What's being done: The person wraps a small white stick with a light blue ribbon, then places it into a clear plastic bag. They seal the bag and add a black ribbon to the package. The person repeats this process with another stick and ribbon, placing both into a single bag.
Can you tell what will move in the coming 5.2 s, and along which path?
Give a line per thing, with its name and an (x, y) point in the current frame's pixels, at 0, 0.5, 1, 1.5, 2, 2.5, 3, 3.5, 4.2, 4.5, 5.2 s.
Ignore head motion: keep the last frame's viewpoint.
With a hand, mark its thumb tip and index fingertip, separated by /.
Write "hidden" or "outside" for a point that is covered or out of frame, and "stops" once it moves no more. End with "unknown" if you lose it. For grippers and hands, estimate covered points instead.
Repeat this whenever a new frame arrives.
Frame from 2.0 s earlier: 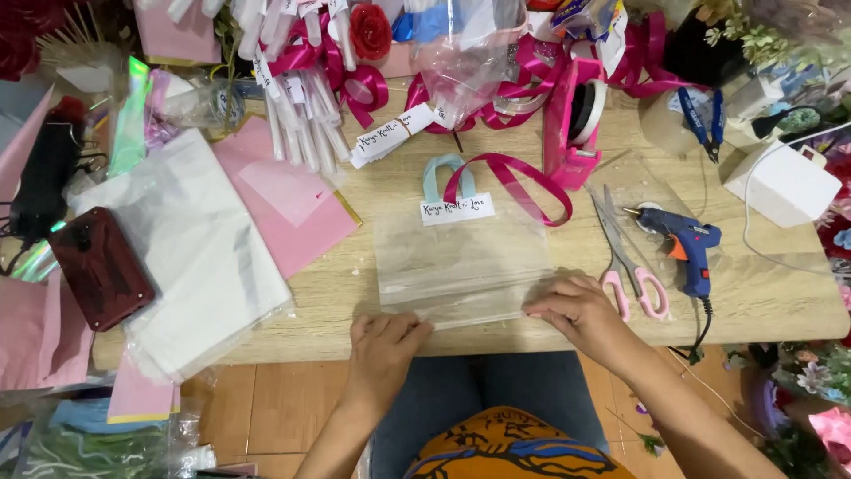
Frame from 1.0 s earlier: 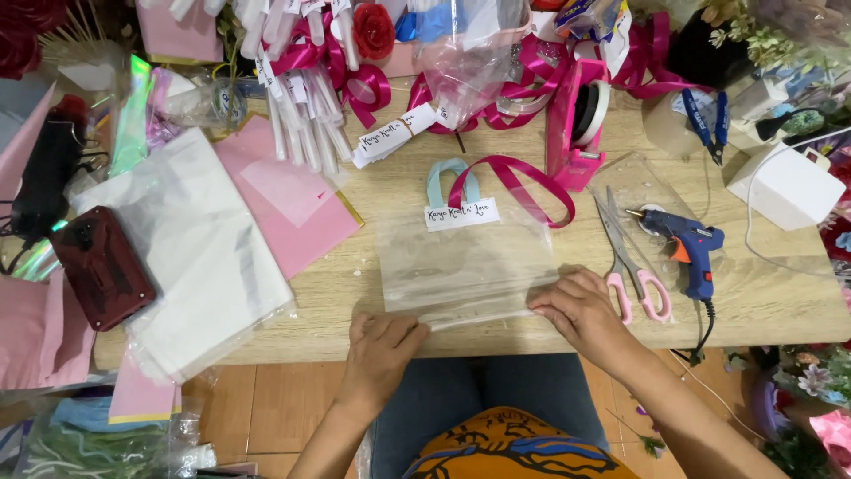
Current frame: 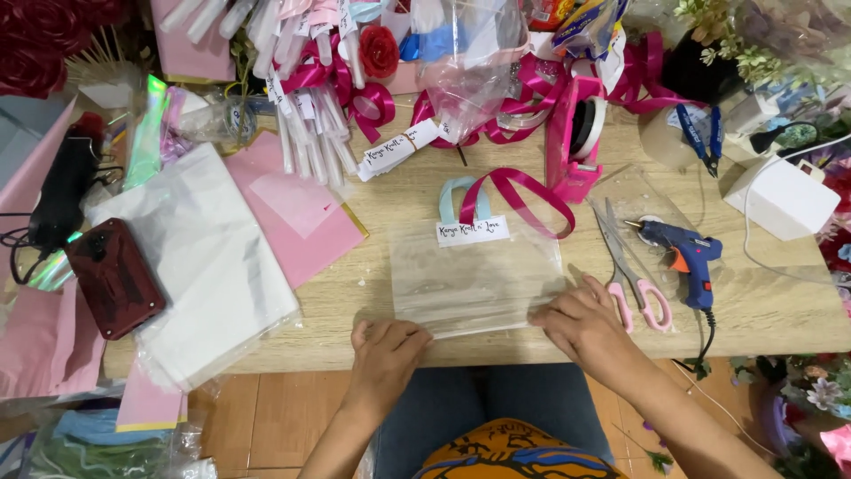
clear gift bag with white label and light blue ribbon handles: (476, 274) (482, 279) (481, 281) (479, 280) (477, 286) (477, 283) (478, 285) (485, 284) (488, 291) stops
left hand: (425, 339)/(427, 340) (440, 345)/(429, 341) (426, 326)/(427, 336) (432, 329)/(427, 339) (459, 335)/(467, 337) (450, 332)/(463, 332) (466, 319)/(463, 333) (475, 315)/(466, 326) (484, 333)/(471, 324) (469, 318)/(468, 320) (466, 309)/(459, 319)
right hand: (542, 330)/(530, 321) (537, 329)/(535, 323) (531, 332)/(533, 325) (528, 325)/(526, 318) (522, 333)/(525, 326) (512, 336)/(512, 322) (511, 329)/(516, 318) (512, 327)/(518, 319) (513, 320)/(518, 315) (509, 326)/(517, 310) (516, 313)/(517, 311)

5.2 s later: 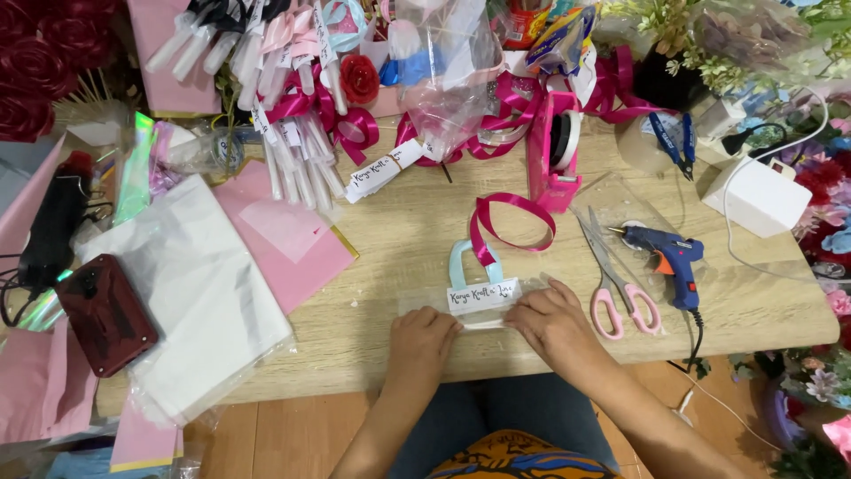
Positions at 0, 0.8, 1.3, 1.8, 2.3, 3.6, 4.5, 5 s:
clear gift bag with white label and light blue ribbon handles: (483, 305) (482, 313) (482, 318) (485, 321) (497, 301) (518, 389) (484, 258) (484, 242)
left hand: (458, 324)/(452, 333) (462, 330)/(457, 335) (455, 324)/(449, 314) (459, 326)/(455, 322) (459, 327)/(452, 325) (423, 282)/(441, 294) (510, 260)/(498, 253) (535, 257)/(548, 205)
right hand: (508, 324)/(508, 323) (507, 329)/(507, 322) (511, 328)/(509, 319) (509, 334)/(509, 327) (522, 319)/(530, 284) (576, 362)/(583, 351) (701, 241)/(701, 242) (666, 220)/(665, 215)

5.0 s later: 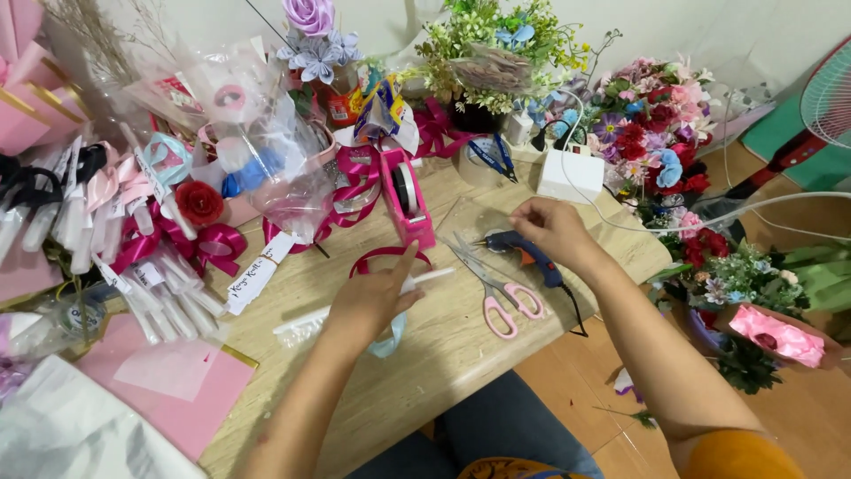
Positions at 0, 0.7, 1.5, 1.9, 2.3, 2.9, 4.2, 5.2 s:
clear gift bag with white label and light blue ribbon handles: (370, 303) (364, 278) (370, 272) (371, 270) (372, 270) (372, 278) (425, 345) (440, 347)
left hand: (416, 299)/(412, 250) (405, 273)/(406, 224) (411, 267)/(407, 219) (413, 268)/(407, 219) (414, 267)/(407, 217) (413, 268)/(407, 220) (417, 287)/(433, 297) (429, 313)/(437, 326)
right hand: (513, 224)/(512, 220) (416, 209)/(422, 213) (421, 214)/(425, 216) (424, 219)/(426, 222) (422, 220)/(431, 228) (436, 230)/(439, 232) (436, 258)/(415, 261) (427, 291)/(414, 269)

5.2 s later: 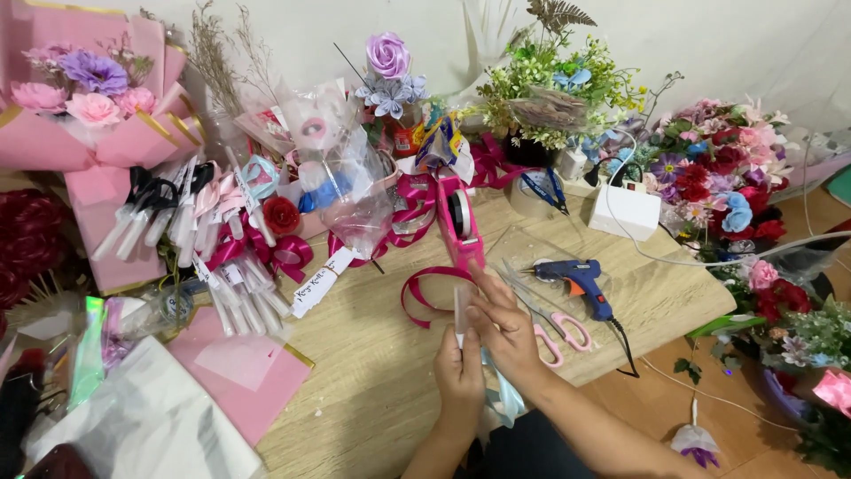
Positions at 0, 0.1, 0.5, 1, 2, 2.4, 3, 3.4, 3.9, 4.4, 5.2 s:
clear gift bag with white label and light blue ribbon handles: (479, 366) (481, 365) (409, 375) (427, 367) (368, 378) (393, 348) (411, 385) (413, 374) (413, 315) (417, 297) (421, 295)
left hand: (470, 333)/(477, 347) (474, 334)/(481, 344) (372, 341)/(398, 356) (392, 328)/(414, 344) (301, 386)/(338, 371) (233, 430)/(207, 392) (460, 364)/(459, 364) (464, 349)/(470, 326) (461, 300)/(464, 293) (459, 284)/(449, 287) (460, 280)/(450, 281)
right hand: (470, 310)/(459, 289) (474, 304)/(438, 303) (606, 270)/(603, 267) (594, 325)/(598, 299) (459, 379)/(453, 381) (478, 339)/(477, 335) (474, 358)/(470, 351) (475, 328)/(468, 327) (482, 230)/(483, 234) (465, 226)/(471, 233) (475, 240)/(479, 244)

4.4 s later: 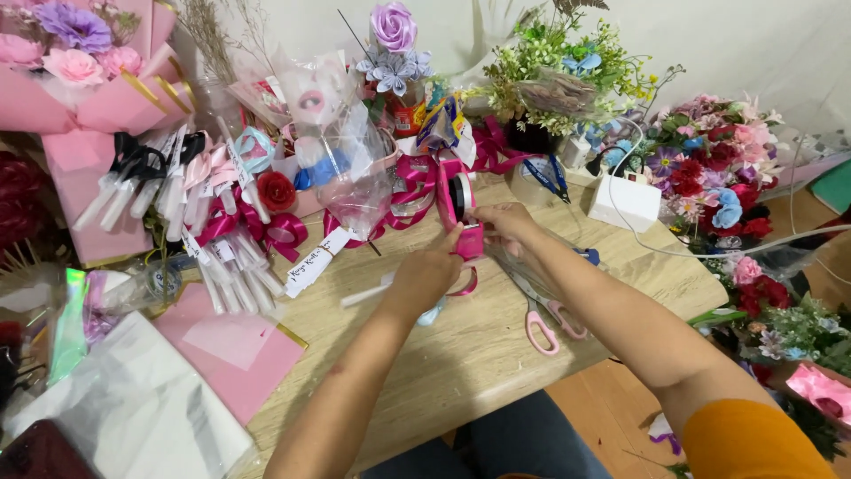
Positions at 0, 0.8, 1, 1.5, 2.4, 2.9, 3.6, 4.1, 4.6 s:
clear gift bag with white label and light blue ribbon handles: (416, 281) (421, 279) (422, 277) (420, 279) (414, 329) (414, 332) (411, 379) (402, 360) (398, 322)
left hand: (460, 269)/(448, 271) (460, 265)/(449, 265) (462, 263)/(452, 263) (459, 267)/(451, 267) (460, 307)/(466, 307) (464, 317)/(473, 309) (475, 356)/(477, 351) (479, 384)/(468, 353) (445, 373)/(438, 342)
right hand: (467, 210)/(473, 217) (476, 225)/(480, 229) (472, 225)/(476, 229) (478, 227)/(484, 231) (492, 280)/(479, 292) (490, 295)/(483, 299) (489, 354)/(477, 337) (485, 363)/(476, 361) (448, 416)/(453, 426)

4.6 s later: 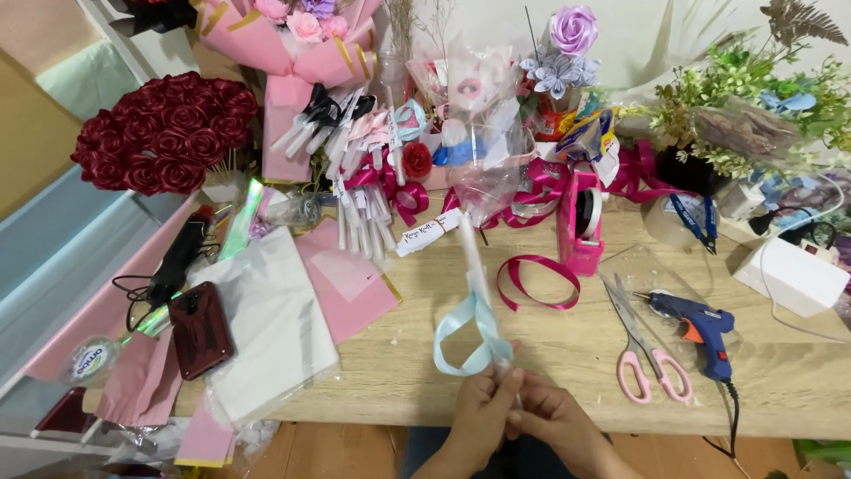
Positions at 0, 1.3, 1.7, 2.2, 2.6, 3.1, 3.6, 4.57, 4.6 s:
clear gift bag with white label and light blue ribbon handles: (483, 313) (458, 280) stops
long clear plastic bag: (479, 146) (479, 146) (479, 146) (479, 146) (481, 144) (483, 145) (429, 223) (441, 323) (438, 324)
left hand: (519, 371)/(519, 341) (451, 302)/(437, 316) (427, 281)/(429, 278) (393, 310)/(398, 312) (439, 299)/(444, 301) (421, 335)/(426, 339) (327, 302)/(294, 311) (295, 331)/(297, 331) (292, 331)/(294, 330)
right hand: (507, 414)/(508, 425) (568, 353)/(562, 344) (510, 149)/(510, 121) (465, 46)/(476, 8) (461, 45)/(475, 8) (463, 62)/(483, 67) (513, 219)/(544, 244) (531, 299)/(542, 296) (527, 295)/(539, 293)

